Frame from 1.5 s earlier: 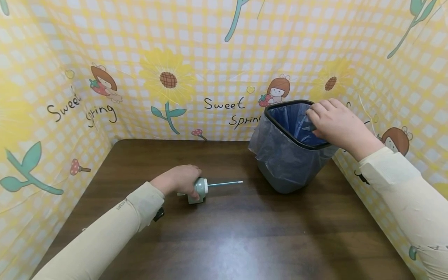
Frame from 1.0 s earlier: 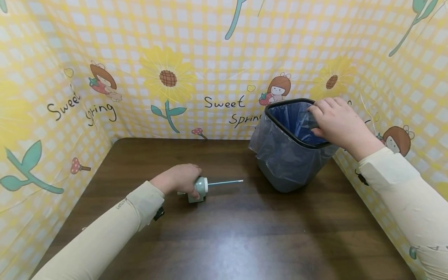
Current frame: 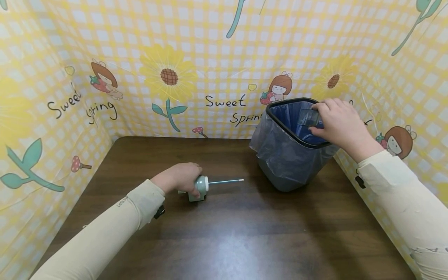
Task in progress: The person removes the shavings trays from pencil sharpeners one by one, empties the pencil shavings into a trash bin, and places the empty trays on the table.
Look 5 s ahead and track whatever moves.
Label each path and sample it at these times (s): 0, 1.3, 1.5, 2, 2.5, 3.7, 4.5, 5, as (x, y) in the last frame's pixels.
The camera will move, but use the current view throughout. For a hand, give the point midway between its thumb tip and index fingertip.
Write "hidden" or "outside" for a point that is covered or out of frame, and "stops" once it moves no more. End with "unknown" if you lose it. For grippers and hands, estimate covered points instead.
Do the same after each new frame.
translucent gray shavings tray: (309, 119) (309, 119) (308, 120) (308, 120) (307, 118) (303, 115) (300, 113) (296, 111)
right hand: (303, 120) (303, 119) (303, 119) (302, 118) (303, 117) (300, 116) (299, 114) (295, 113)

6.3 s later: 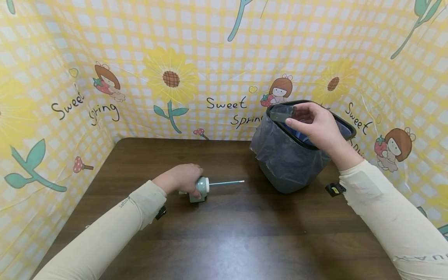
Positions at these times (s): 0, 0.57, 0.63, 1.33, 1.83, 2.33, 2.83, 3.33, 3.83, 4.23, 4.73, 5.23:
translucent gray shavings tray: (281, 114) (276, 116) (275, 116) (268, 119) (263, 122) (260, 125) (259, 128) (257, 133) (255, 138) (252, 142) (249, 147) (247, 152)
right hand: (282, 114) (276, 116) (276, 116) (269, 120) (265, 124) (261, 126) (260, 129) (258, 134) (255, 138) (253, 142) (250, 147) (247, 152)

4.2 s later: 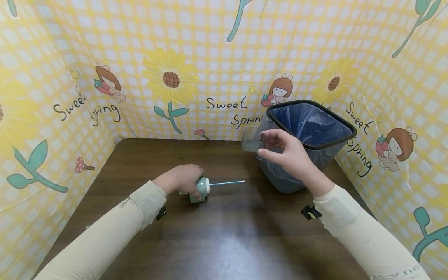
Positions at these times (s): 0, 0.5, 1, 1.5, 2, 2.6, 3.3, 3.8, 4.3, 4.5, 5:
translucent gray shavings tray: (252, 142) (249, 147) (247, 152) (245, 155) (243, 159) (241, 165) (237, 173) (233, 180) (231, 186) (230, 188) (227, 193)
right hand: (253, 142) (249, 148) (247, 152) (245, 155) (243, 159) (241, 165) (236, 174) (233, 180) (230, 185) (229, 187) (227, 192)

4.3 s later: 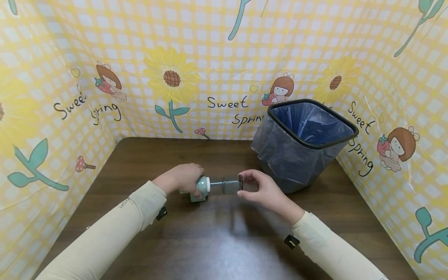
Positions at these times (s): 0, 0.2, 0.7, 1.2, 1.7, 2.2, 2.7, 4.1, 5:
translucent gray shavings tray: (232, 185) (230, 187) (228, 192) (227, 195) (226, 199) (226, 202) (226, 205) (229, 208) (229, 208)
right hand: (231, 184) (230, 187) (228, 192) (226, 194) (226, 198) (225, 201) (224, 204) (226, 205) (228, 207)

